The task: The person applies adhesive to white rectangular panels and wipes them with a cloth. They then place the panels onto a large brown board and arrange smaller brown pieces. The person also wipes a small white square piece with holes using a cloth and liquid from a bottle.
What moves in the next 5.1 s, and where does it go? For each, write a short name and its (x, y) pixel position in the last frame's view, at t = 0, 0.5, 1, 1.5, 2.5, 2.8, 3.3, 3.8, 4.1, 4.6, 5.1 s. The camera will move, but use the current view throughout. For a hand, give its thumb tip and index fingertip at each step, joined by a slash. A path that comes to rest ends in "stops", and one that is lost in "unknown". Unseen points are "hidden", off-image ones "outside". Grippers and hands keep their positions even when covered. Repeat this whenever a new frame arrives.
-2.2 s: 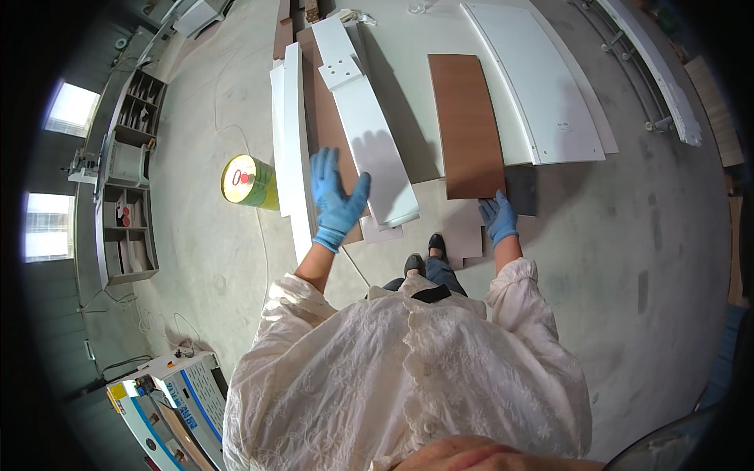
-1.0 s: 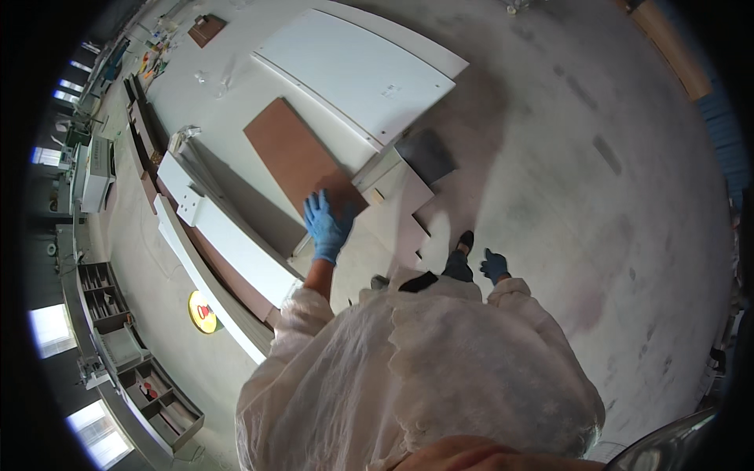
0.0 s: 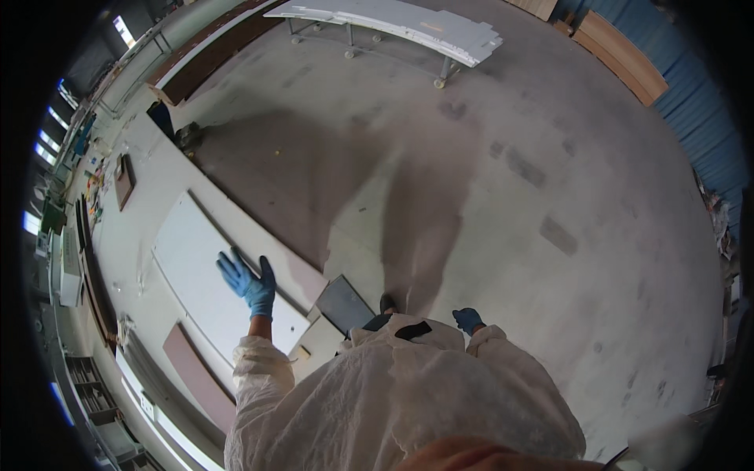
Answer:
narrow brown wooden strip: hidden hidden (122, 173) (122, 173) (122, 173) (125, 171) (126, 175) (126, 175) (126, 177) (126, 174) (114, 153)
left hand: (261, 259)/(232, 248) (272, 244)/(244, 240) (264, 207)/(237, 210) (209, 181)/(189, 191) (138, 142)/(126, 150) (130, 164)/(119, 171) (129, 171)/(116, 179) (129, 173)/(120, 176) (128, 175)/(120, 179) (127, 173)/(120, 176) (118, 150)/(111, 157)
right hand: (452, 311)/(455, 319) (463, 248)/(470, 258) (381, 130)/(383, 134) (332, 124)/(337, 124) (229, 98)/(233, 99) (244, 95)/(249, 94) (194, 88)/(196, 88) (192, 102)/(195, 102) (186, 103)/(189, 103) stops

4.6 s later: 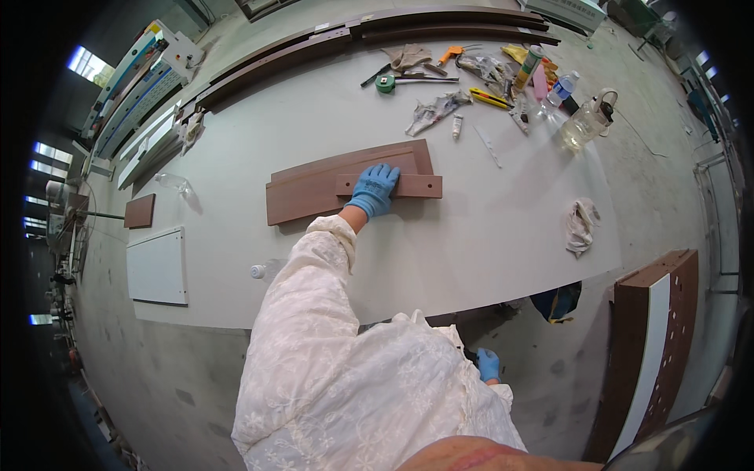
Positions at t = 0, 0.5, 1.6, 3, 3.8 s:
narrow brown wooden strip: (390, 186) (438, 178) (610, 349) (682, 239) (700, 176)
left hand: (387, 192)/(397, 169) (433, 196)/(431, 164) (630, 340)/(624, 299) (689, 243)/(682, 233) (702, 180)/(699, 178)
right hand: (478, 347)/(476, 348) (484, 350)/(483, 349) (585, 370)/(589, 360) (675, 271)/(678, 259) (699, 194)/(701, 189)

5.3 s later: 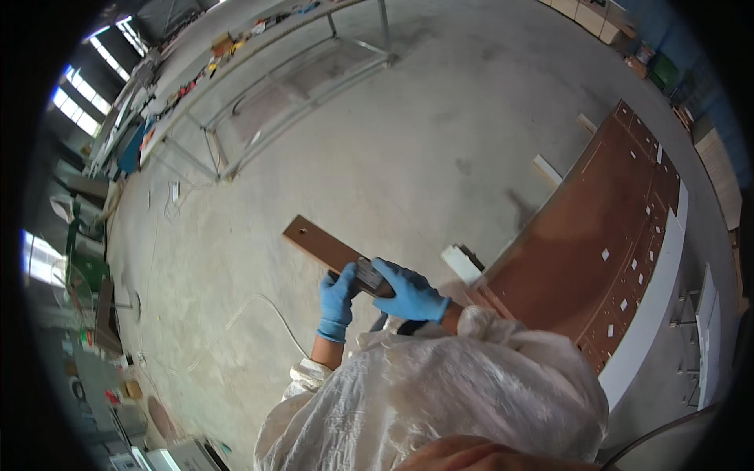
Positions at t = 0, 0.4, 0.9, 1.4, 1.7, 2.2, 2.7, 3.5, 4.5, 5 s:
narrow brown wooden strip: (339, 257) (424, 109) (494, 39) (553, 44) (584, 54) (604, 60) (622, 89) (628, 118) (624, 127) (625, 128)
left hand: (350, 266)/(351, 261) (425, 142)/(429, 140) (458, 70)/(464, 81) (521, 57)/(525, 65) (556, 59)/(558, 65) (584, 63)/(583, 69) (606, 88)/(604, 93) (611, 118)/(609, 120) (604, 125)/(599, 126) (603, 122)/(596, 123)
right hand: (377, 300)/(376, 260) (429, 166)/(427, 165) (481, 73)/(480, 75) (539, 60)/(539, 64) (570, 67)/(569, 70) (591, 79)/(588, 83) (596, 110)/(592, 112) (596, 113)/(592, 116) (599, 108)/(594, 110) (600, 108)/(595, 111)

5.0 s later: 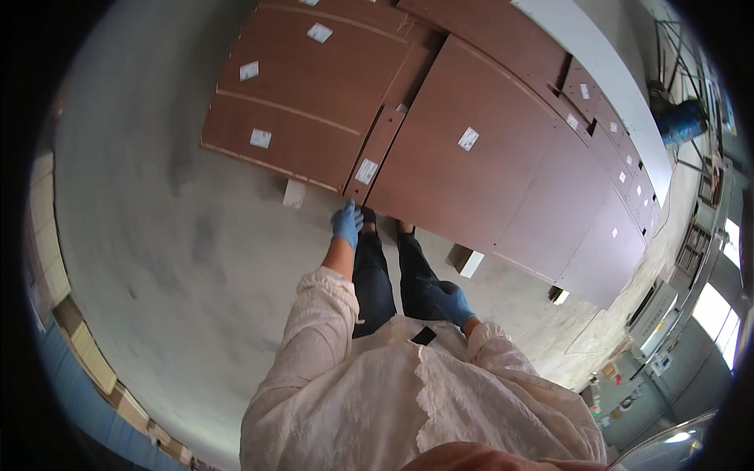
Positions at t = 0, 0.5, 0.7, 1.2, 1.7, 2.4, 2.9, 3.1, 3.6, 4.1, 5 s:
left hand: (351, 198)/(353, 204) (332, 225)/(330, 231) (340, 227)/(337, 233) (425, 285)/(419, 286) (463, 301)/(452, 296) (580, 327)/(577, 322) (580, 324)/(574, 320) (594, 317)/(590, 311) (641, 301)/(637, 298) (627, 284)/(626, 287) (672, 203)/(669, 207)
right hand: (430, 287)/(430, 285) (431, 299)/(427, 297) (441, 310)/(439, 306) (442, 372)/(437, 369) (467, 383)/(462, 379) (496, 390)/(492, 390) (569, 376)/(567, 376) (582, 367)/(580, 367) (598, 337)/(595, 338) (660, 283)/(658, 282) (683, 201)/(683, 206)

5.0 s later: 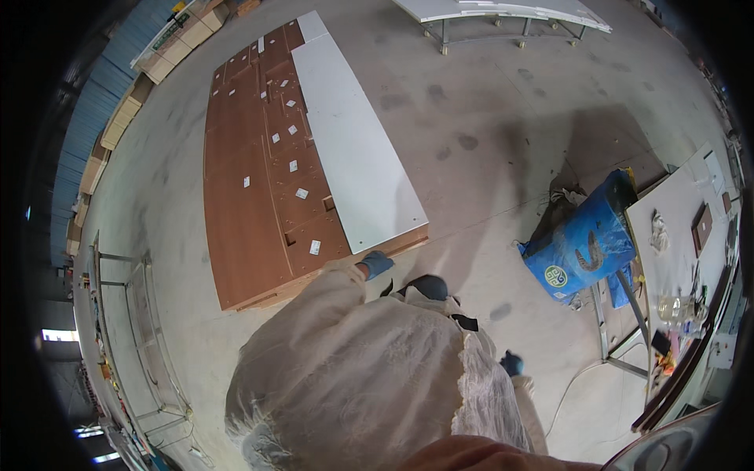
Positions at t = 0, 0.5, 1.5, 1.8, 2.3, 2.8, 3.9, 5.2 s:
left hand: (392, 261)/(383, 265) (430, 192)/(426, 198) (562, 99)/(557, 100) (608, 87)/(603, 87) (625, 98)/(619, 99) (639, 92)/(635, 92) (732, 201)/(735, 205) (738, 206)/(738, 208)
right hand: (508, 345)/(502, 355) (551, 236)/(550, 241) (625, 138)/(623, 145) (640, 151)/(637, 154) (666, 154)/(664, 158) (688, 146)/(687, 149) (714, 185)/(717, 190) (715, 183)/(717, 188)

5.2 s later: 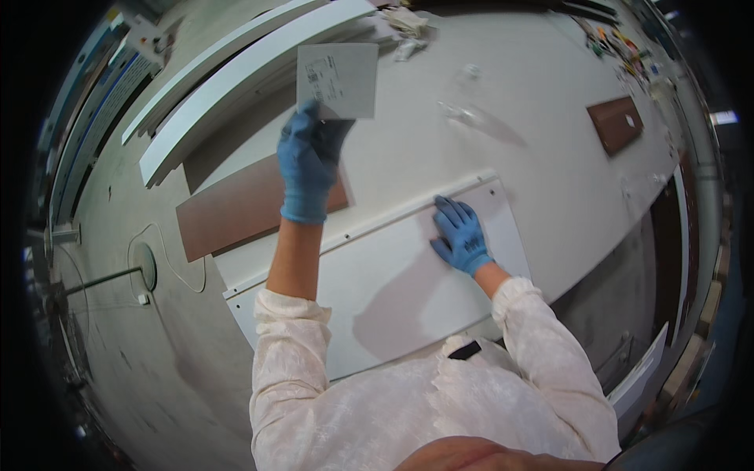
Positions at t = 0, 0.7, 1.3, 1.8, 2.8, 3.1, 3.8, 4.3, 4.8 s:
small white square piece with holes: (337, 81) (619, 286) (686, 272) (696, 239) (692, 174) (688, 164) (685, 144) (690, 147) (693, 144)
left hand: (302, 113)/(315, 102) (587, 279)/(582, 265) (670, 262)/(663, 258) (682, 229)/(676, 228) (686, 155)/(682, 160) (683, 148)/(676, 151) (677, 132)/(676, 133) (684, 133)/(679, 134) (691, 132)/(680, 128)
right hand: (437, 238)/(439, 217) (618, 280)/(609, 269) (681, 274)/(675, 261) (692, 248)/(686, 235) (687, 181)/(688, 176) (670, 150)/(674, 141) (685, 151)/(684, 141) (683, 145)/(682, 141) (678, 157)/(678, 150)

